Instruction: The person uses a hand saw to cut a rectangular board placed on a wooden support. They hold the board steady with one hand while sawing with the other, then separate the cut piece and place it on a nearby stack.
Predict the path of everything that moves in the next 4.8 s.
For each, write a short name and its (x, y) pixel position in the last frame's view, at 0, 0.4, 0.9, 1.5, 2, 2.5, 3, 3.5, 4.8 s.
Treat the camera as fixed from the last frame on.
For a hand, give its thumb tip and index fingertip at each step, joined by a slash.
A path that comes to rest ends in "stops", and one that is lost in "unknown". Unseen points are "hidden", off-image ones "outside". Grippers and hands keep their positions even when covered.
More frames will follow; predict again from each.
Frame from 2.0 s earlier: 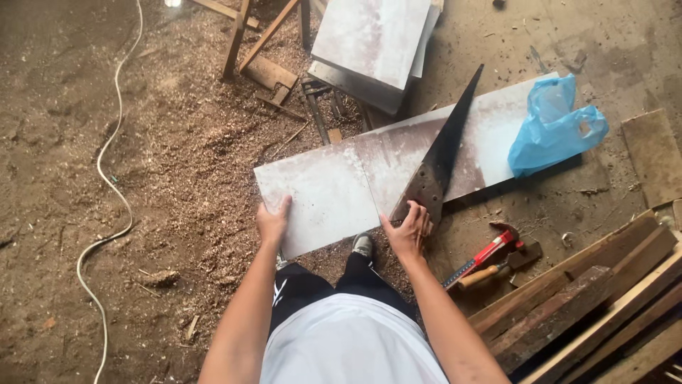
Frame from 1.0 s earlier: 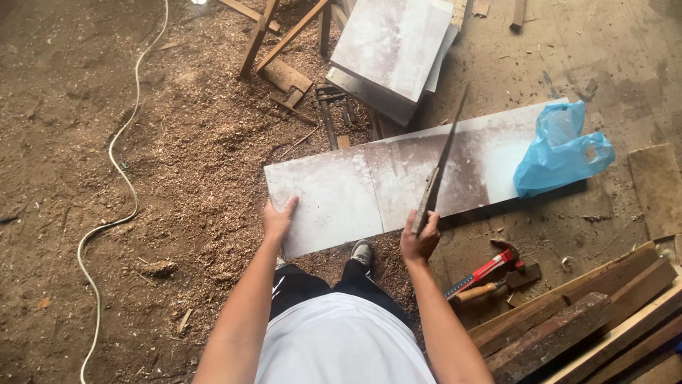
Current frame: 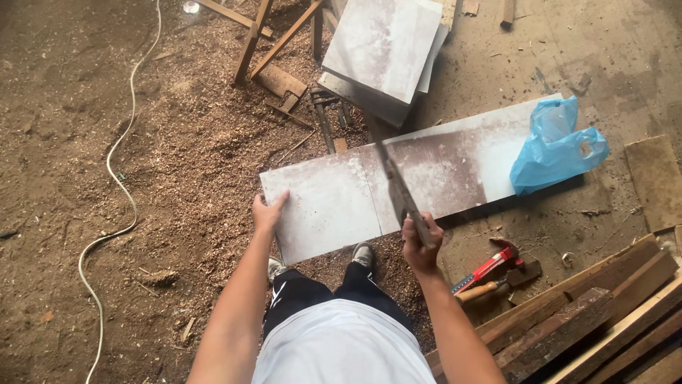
hand saw with wooden handle: (390, 171) (365, 172) (364, 167) (358, 150) (356, 147) (348, 143) (357, 159) (352, 155) (356, 163)
right hand: (411, 221)/(408, 227) (389, 216)/(388, 221) (391, 204)/(390, 209) (383, 185)/(383, 195) (372, 177)/(373, 185) (364, 168)/(366, 178) (375, 196)/(377, 206) (354, 174)/(357, 189) (369, 199)/(370, 215)

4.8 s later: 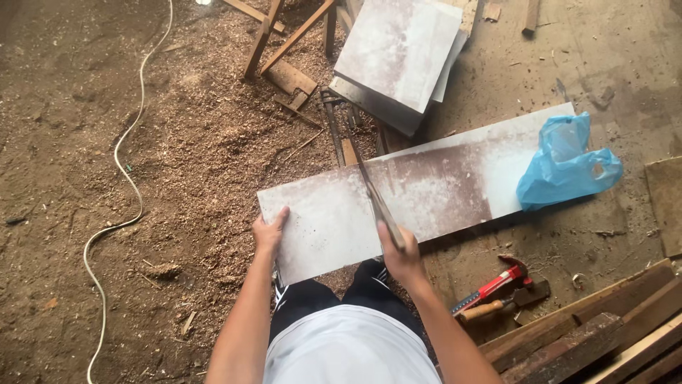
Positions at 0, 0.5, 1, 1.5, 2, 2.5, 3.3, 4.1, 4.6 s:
hand saw with wooden handle: (370, 187) (365, 161) (371, 198) (370, 190) (366, 166) (377, 210) (380, 199) (377, 185) (376, 179)
right hand: (381, 225)/(382, 241) (365, 172)/(367, 194) (381, 238)/(382, 253) (373, 214)/(372, 231) (372, 179)/(371, 197) (384, 252)/(385, 266) (390, 227)/(391, 247) (391, 225)/(390, 228) (391, 207)/(395, 224)

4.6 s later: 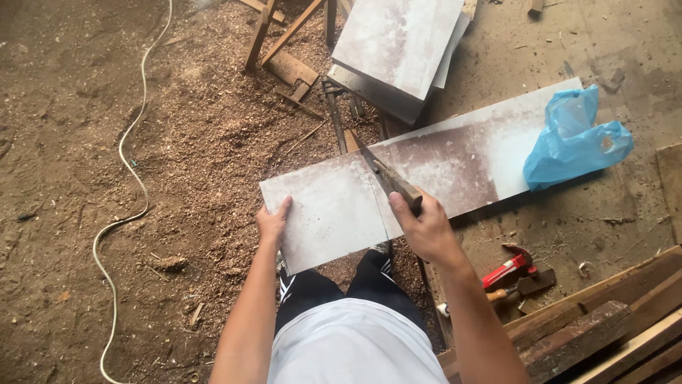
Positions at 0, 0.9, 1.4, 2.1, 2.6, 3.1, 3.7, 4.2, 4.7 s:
hand saw with wooden handle: (376, 166) (365, 160) (366, 150) (371, 166) (377, 191) (366, 136) (373, 156) (382, 188) (363, 140)
right hand: (392, 195)/(397, 212) (364, 174)/(365, 191) (368, 167)/(368, 181) (377, 194)/(375, 202) (384, 230)/(384, 237) (359, 138)/(363, 156) (379, 180)/(377, 195) (395, 230)/(395, 241) (359, 146)/(364, 168)

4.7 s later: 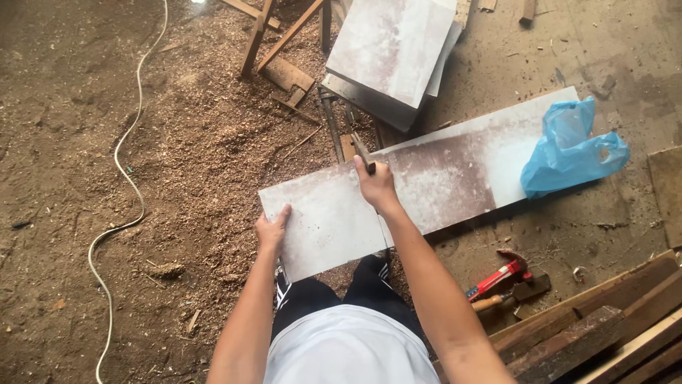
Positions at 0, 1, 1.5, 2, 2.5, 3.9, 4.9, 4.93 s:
hand saw with wooden handle: (360, 150) (373, 188) (369, 157) (377, 198) (369, 176) (365, 154) stops
right hand: (356, 156)/(361, 178) (376, 219)/(380, 233) (375, 179)/(376, 200) (387, 236)/(390, 253) (368, 191)/(371, 208) (363, 168)/(365, 188) (363, 166)/(365, 183) (365, 174)/(368, 191)

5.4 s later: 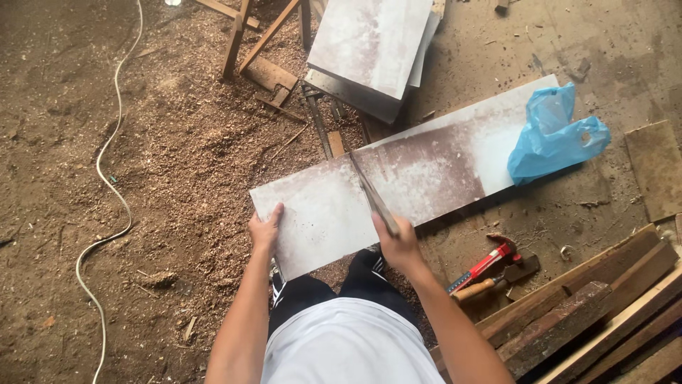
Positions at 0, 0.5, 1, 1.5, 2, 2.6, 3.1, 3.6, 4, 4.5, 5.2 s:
hand saw with wooden handle: (368, 189) (366, 187) (352, 155) (381, 211) (351, 156) (366, 188) (369, 199) (356, 157) (373, 201) (349, 152) (362, 174)
right hand: (374, 216)/(376, 229) (372, 213)/(373, 226) (351, 168)/(356, 188) (402, 261)/(401, 272) (347, 165)/(355, 184) (368, 210)/(369, 226) (383, 240)/(385, 256) (360, 172)/(364, 193) (387, 244)/(392, 260) (346, 165)/(350, 182) (361, 189)/(364, 202)

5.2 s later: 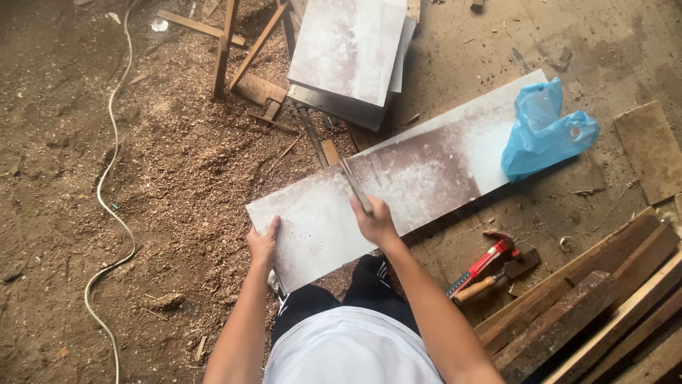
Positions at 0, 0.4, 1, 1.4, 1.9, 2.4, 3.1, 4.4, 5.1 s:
hand saw with wooden handle: (352, 182) (353, 192) (345, 174) (370, 217) (346, 168) (368, 207) (373, 222) (351, 179) (365, 197)
right hand: (351, 197)/(355, 210) (353, 212)/(360, 224) (340, 185)/(349, 204) (384, 259)/(388, 274) (343, 182)/(349, 198) (375, 237)/(384, 253) (386, 269)/(393, 287) (347, 194)/(355, 209) (374, 224)/(379, 243)

